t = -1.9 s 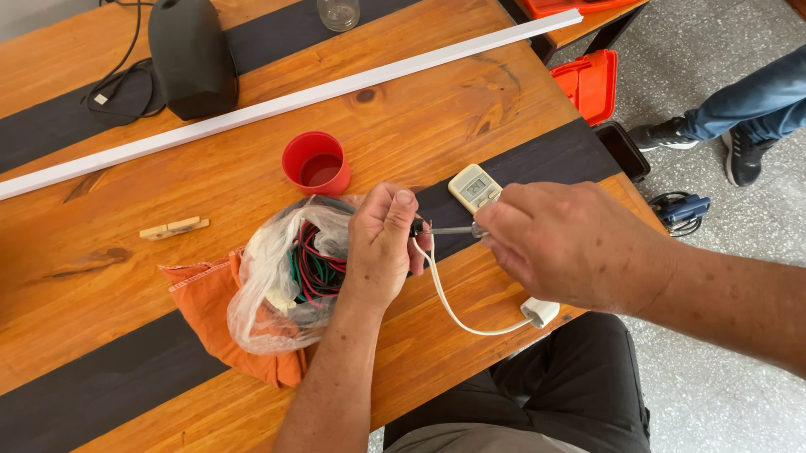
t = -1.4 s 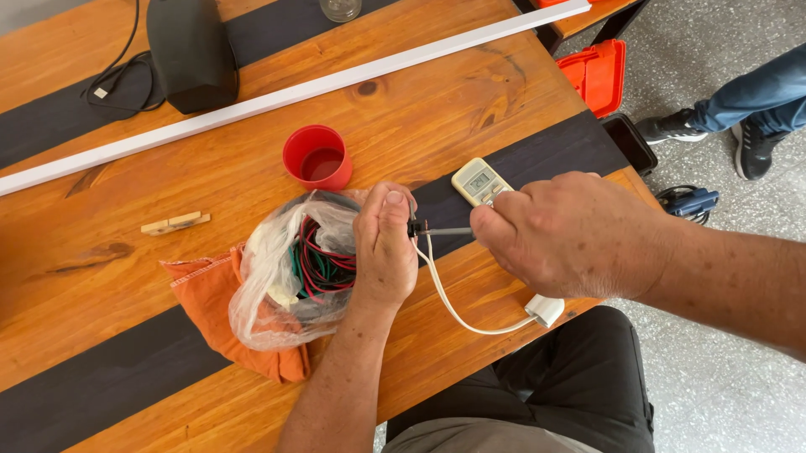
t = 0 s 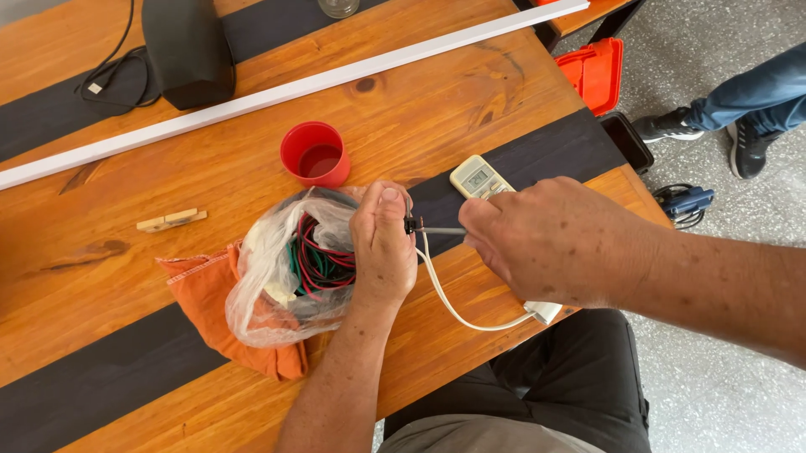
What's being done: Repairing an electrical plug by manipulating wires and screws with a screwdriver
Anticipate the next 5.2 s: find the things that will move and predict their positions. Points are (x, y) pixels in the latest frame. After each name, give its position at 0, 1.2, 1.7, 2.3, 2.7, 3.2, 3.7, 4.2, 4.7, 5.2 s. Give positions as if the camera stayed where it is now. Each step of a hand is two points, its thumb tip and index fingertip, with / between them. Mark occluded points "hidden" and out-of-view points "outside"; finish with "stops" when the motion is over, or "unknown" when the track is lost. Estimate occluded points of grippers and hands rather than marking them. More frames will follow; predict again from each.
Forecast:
black two-pin plug: (411, 224) (407, 224) (409, 225) (414, 227) (400, 209) (403, 195) (415, 186) (420, 188) stops
clear-handled screwdriver: (458, 232) (455, 231) (456, 233) (459, 234) (487, 213) (464, 207) (491, 211) (498, 210) (505, 210) (508, 212)
white cord with connector: (460, 320) (459, 319) (460, 318) (463, 321) (464, 306) (443, 289) (447, 282) (450, 285) stops
left hand: (390, 190)/(407, 215) (388, 190)/(406, 215) (390, 190)/(406, 215) (393, 194)/(410, 217) (373, 178)/(396, 191) (373, 176)/(405, 171) (414, 192)/(402, 175) (407, 189)/(402, 174) (432, 212)/(402, 173) (420, 200)/(405, 162)
right hand: (468, 244)/(493, 233) (466, 243)/(491, 233) (459, 237)/(500, 247) (464, 232)/(501, 253) (499, 229)/(505, 217) (422, 229)/(429, 216) (436, 216)/(447, 211) (439, 218)/(452, 210) (446, 220)/(457, 214) (448, 223)/(457, 216)

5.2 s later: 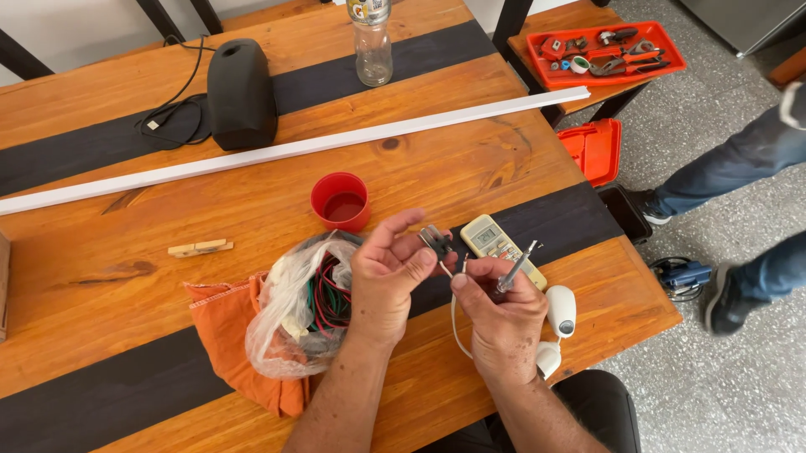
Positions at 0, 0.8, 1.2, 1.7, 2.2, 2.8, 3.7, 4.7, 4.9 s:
clear-handled screwdriver: (514, 272) (494, 261) (490, 261) (490, 260) (490, 260) (492, 265) (468, 300) (474, 292) (474, 292)
white cord with connector: (457, 338) (461, 345) (461, 345) (462, 346) (467, 346) (470, 347) (452, 308) (457, 331) (456, 334)
left hand: (435, 253)/(424, 218) (425, 245)/(433, 222) (422, 245)/(427, 223) (424, 247)/(430, 226) (426, 247)/(428, 227) (427, 243)/(431, 223) (417, 246)/(422, 228) stops
right hand: (458, 276)/(467, 271) (448, 271)/(454, 260) (447, 272)/(454, 258) (448, 273)/(452, 259) (450, 270)/(454, 256) (449, 264)/(454, 252) (466, 311)/(469, 290) (472, 298)/(469, 282) (473, 296)/(469, 282)

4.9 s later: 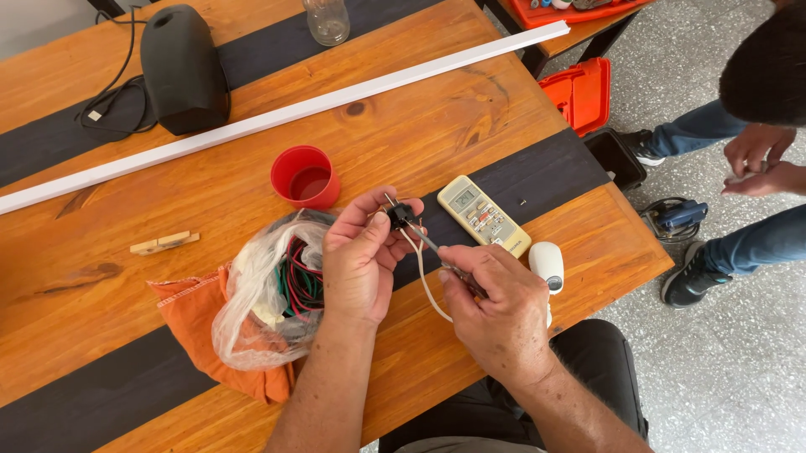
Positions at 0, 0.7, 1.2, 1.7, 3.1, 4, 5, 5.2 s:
black two-pin plug: (401, 215) (400, 219) (399, 217) (399, 215) (399, 218) (400, 219) (429, 232) (426, 233)
clear-handled screwdriver: (448, 262) (445, 263) (440, 252) (444, 251) (451, 255) (451, 255) (468, 244) (467, 243)
white cord with connector: (436, 306) (430, 308) (434, 312) (438, 313) (445, 255) (441, 235) (453, 321) (454, 324)
left hand: (388, 215)/(391, 194) (387, 213)/(396, 198) (389, 213)/(394, 203) (388, 215)/(391, 201) (411, 227)/(398, 203) (415, 226)/(400, 203) (439, 244)/(429, 211) (435, 246)/(427, 211)
right hand: (447, 266)/(442, 252) (446, 267)/(438, 251) (451, 263)/(439, 247) (446, 258)/(436, 247) (454, 264)/(454, 241) (451, 255)/(450, 237) (484, 248)/(469, 248) (484, 248)/(470, 247)

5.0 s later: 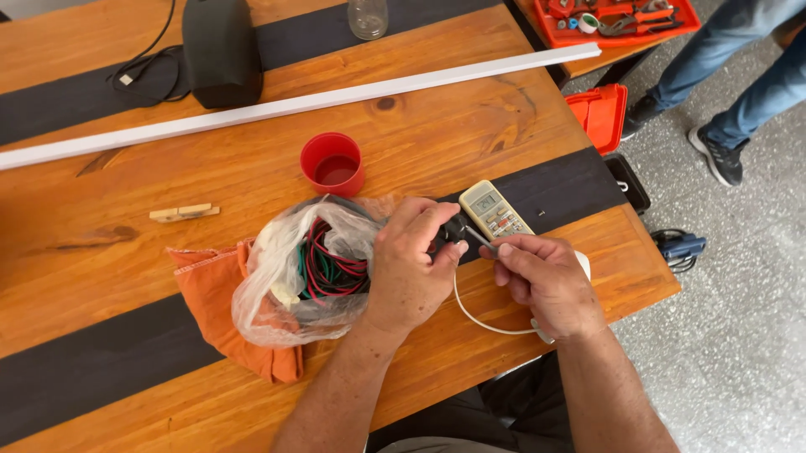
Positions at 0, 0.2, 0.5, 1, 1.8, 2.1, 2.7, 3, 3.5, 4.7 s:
black two-pin plug: (455, 228) (451, 228) (449, 226) (420, 199) (420, 200) (421, 200) (422, 201) (422, 199) (421, 200) (425, 205)
clear-handled screwdriver: (487, 245) (486, 244) (485, 242) (501, 236) (492, 249) (488, 253) (482, 251) (481, 250) (479, 251) (477, 234)
white cord with connector: (470, 317) (469, 320) (471, 320) (473, 305) (460, 280) (458, 280) (455, 278) (455, 275) (456, 273) (450, 303)
left hand: (462, 241)/(458, 207) (458, 243)/(456, 207) (459, 241)/(452, 206) (430, 215)/(418, 182) (413, 207)/(421, 171) (415, 209)/(424, 172) (415, 209)/(423, 175) (415, 209)/(424, 175) (413, 207)/(419, 173) (414, 212)/(419, 181)
right hand: (503, 251)/(487, 249) (502, 251)/(488, 248) (503, 247)/(488, 246) (501, 255)/(491, 244) (490, 260)/(493, 233) (486, 259)/(487, 235) (482, 256)/(484, 232) (480, 254)/(483, 231) (478, 259)/(485, 229) (475, 236)/(482, 248)

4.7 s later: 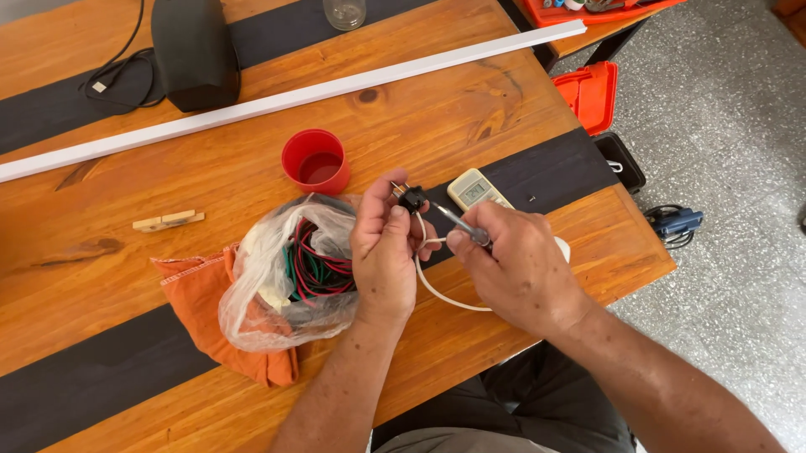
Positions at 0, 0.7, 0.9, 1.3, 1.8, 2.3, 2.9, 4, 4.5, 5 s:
black two-pin plug: (411, 199) (411, 200) (411, 200) (410, 198) (407, 194) (408, 196) (413, 198) (416, 200) (424, 209) (425, 208)
clear-handled screwdriver: (463, 226) (453, 285) (453, 283) (488, 213) (482, 229) (472, 229) (474, 218) (480, 200) (494, 191) (487, 193)
white cord with connector: (441, 297) (446, 305) (446, 304) (444, 304) (432, 281) (435, 280) (438, 291) (458, 306) (467, 301) (464, 300)
left hand: (399, 207)/(402, 175) (401, 208)/(406, 178) (401, 208)/(404, 176) (399, 207)/(402, 176) (400, 205)/(397, 172) (403, 204)/(399, 172) (406, 205)/(404, 171) (425, 216)/(410, 174) (426, 217)/(421, 177) (429, 217)/(417, 175)
right hand: (461, 229)/(469, 240) (459, 245)/(436, 240) (466, 245)/(452, 232) (457, 231)/(464, 258) (433, 223)/(447, 227) (435, 223)/(437, 216) (438, 224)/(436, 216) (427, 214)/(442, 212) (434, 216)/(459, 215) (431, 216)/(452, 217)

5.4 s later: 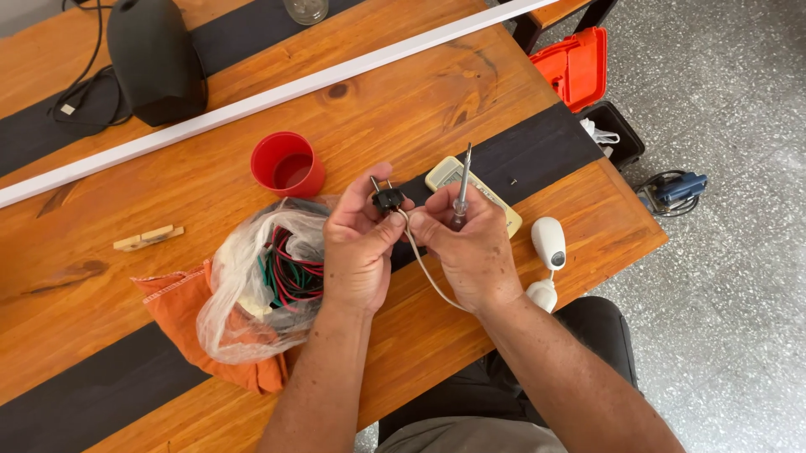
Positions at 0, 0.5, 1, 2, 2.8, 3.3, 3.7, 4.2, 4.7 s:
clear-handled screwdriver: (463, 189) (475, 194) (472, 204) (459, 212) stops
white cord with connector: (441, 293) (444, 292) (436, 295) (442, 314) stops
left hand: (404, 211)/(381, 165) (417, 216)/(397, 170) (406, 214)/(387, 169) (402, 218)/(398, 175) stops
right hand: (413, 217)/(427, 211) (413, 218)/(444, 214) (430, 234)/(453, 206) (461, 213)/(457, 206) (464, 215)/(458, 203) (465, 217)/(459, 201) (467, 216)/(458, 201) (459, 217)/(454, 207) (458, 217)/(456, 205)

